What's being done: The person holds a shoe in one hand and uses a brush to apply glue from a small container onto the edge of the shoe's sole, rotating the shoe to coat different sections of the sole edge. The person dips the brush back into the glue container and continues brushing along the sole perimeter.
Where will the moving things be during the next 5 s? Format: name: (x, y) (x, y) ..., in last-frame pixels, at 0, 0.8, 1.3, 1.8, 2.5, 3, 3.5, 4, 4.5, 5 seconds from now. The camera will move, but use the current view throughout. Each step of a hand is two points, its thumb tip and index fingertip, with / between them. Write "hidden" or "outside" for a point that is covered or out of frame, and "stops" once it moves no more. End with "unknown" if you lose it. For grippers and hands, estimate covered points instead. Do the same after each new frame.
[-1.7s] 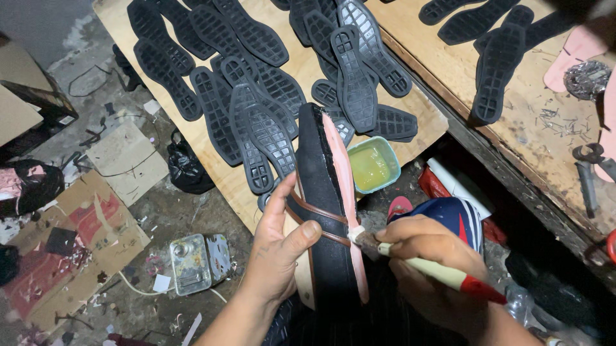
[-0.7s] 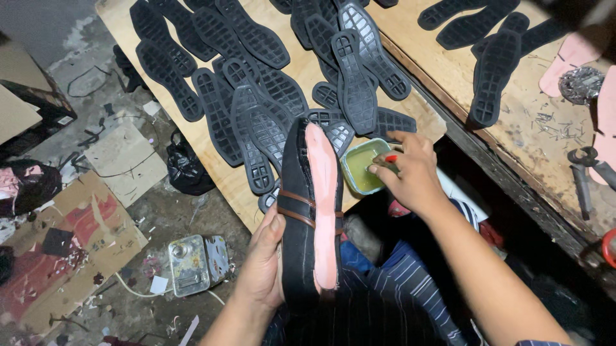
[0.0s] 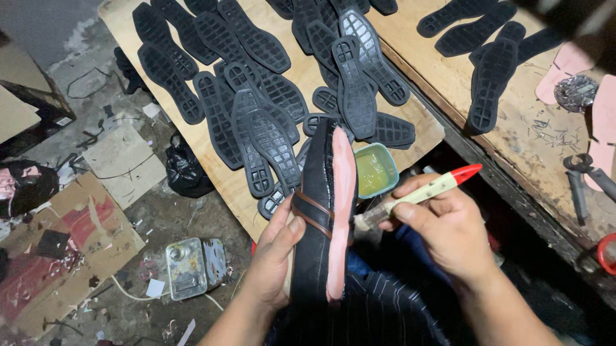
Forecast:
black shoe with brown strap and pink bottom: (323, 211) (329, 205) (325, 206) (327, 207) (329, 208) (329, 209) (328, 205) (319, 198) (320, 200) (303, 221)
cream brush with red tip: (418, 196) (419, 237) (413, 245) (404, 267) (421, 244) (422, 239) (419, 253) (413, 261) (421, 242) (442, 195)
left hand: (301, 219)/(313, 187) (312, 226)/(307, 187) (309, 216)/(306, 188) (308, 218)/(306, 192) (314, 222)/(305, 189) (315, 222)/(308, 191) (313, 219)/(304, 188) (311, 221)/(291, 182) (305, 216)/(299, 185) (271, 225)/(303, 213)
right hand: (404, 209)/(401, 194) (386, 240)/(389, 226) (378, 248)/(385, 234) (375, 264)/(382, 251) (387, 249)/(391, 235) (389, 246)/(395, 230) (384, 253)/(390, 240) (374, 257)/(385, 244) (387, 247)/(389, 234) (422, 201)/(412, 191)

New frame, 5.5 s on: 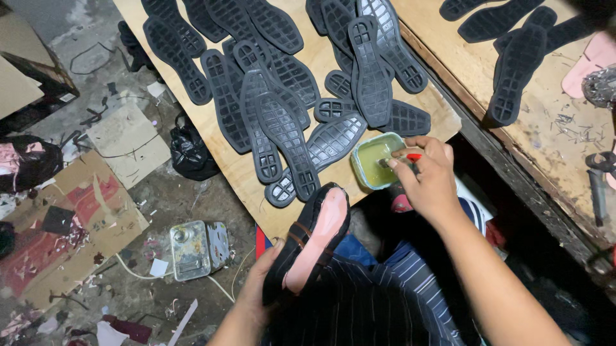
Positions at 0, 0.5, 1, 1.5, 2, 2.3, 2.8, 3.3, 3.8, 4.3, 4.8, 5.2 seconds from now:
black shoe with brown strap and pink bottom: (308, 242) (302, 236) (305, 235) (305, 208) (343, 177) (343, 177) (352, 174) (352, 175) (354, 177) (352, 175) (347, 181) (346, 185)
cream brush with red tip: (400, 160) (410, 163) (428, 180) (461, 184) (430, 283) (458, 252) (452, 268) (449, 267) (454, 258) (448, 271) (447, 289) (438, 282)
left hand: (278, 242)/(303, 250) (260, 285)/(279, 232) (309, 274)/(277, 223) (303, 263)/(271, 226) (344, 248)/(320, 221) (344, 258)/(321, 223) (352, 260)/(334, 228) (352, 256)/(336, 228) (347, 254)/(339, 223) (356, 249)/(338, 217) (353, 249)/(332, 204) (353, 246)/(334, 203)
right hand: (394, 165)/(397, 157) (402, 168)/(402, 157) (419, 185)/(418, 178) (466, 181)/(448, 178) (403, 270)/(406, 253) (402, 247)/(406, 226) (399, 252)/(408, 231) (391, 253)/(403, 232) (399, 242)/(410, 224) (392, 258)/(404, 236) (397, 271)/(405, 251) (384, 267)/(392, 248)

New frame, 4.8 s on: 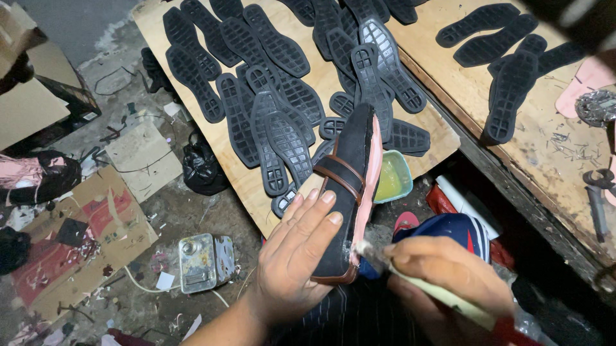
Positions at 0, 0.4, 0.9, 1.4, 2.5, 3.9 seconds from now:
black shoe with brown strap and pink bottom: (348, 192) (347, 196) (347, 199) (346, 201) (344, 211) (330, 222)
cream brush with red tip: (443, 295) (435, 289) (441, 283) (432, 290) (426, 285) (437, 276)
left hand: (355, 258)/(334, 213) (354, 255)/(336, 213) (355, 253)/(335, 209) (356, 257)/(335, 208) (348, 260)/(330, 204) (348, 268)/(318, 204)
right hand: (395, 278)/(403, 258) (383, 275)/(391, 256) (393, 271)/(398, 251) (380, 274)/(387, 257) (378, 272)/(382, 255) (388, 266)/(392, 246)

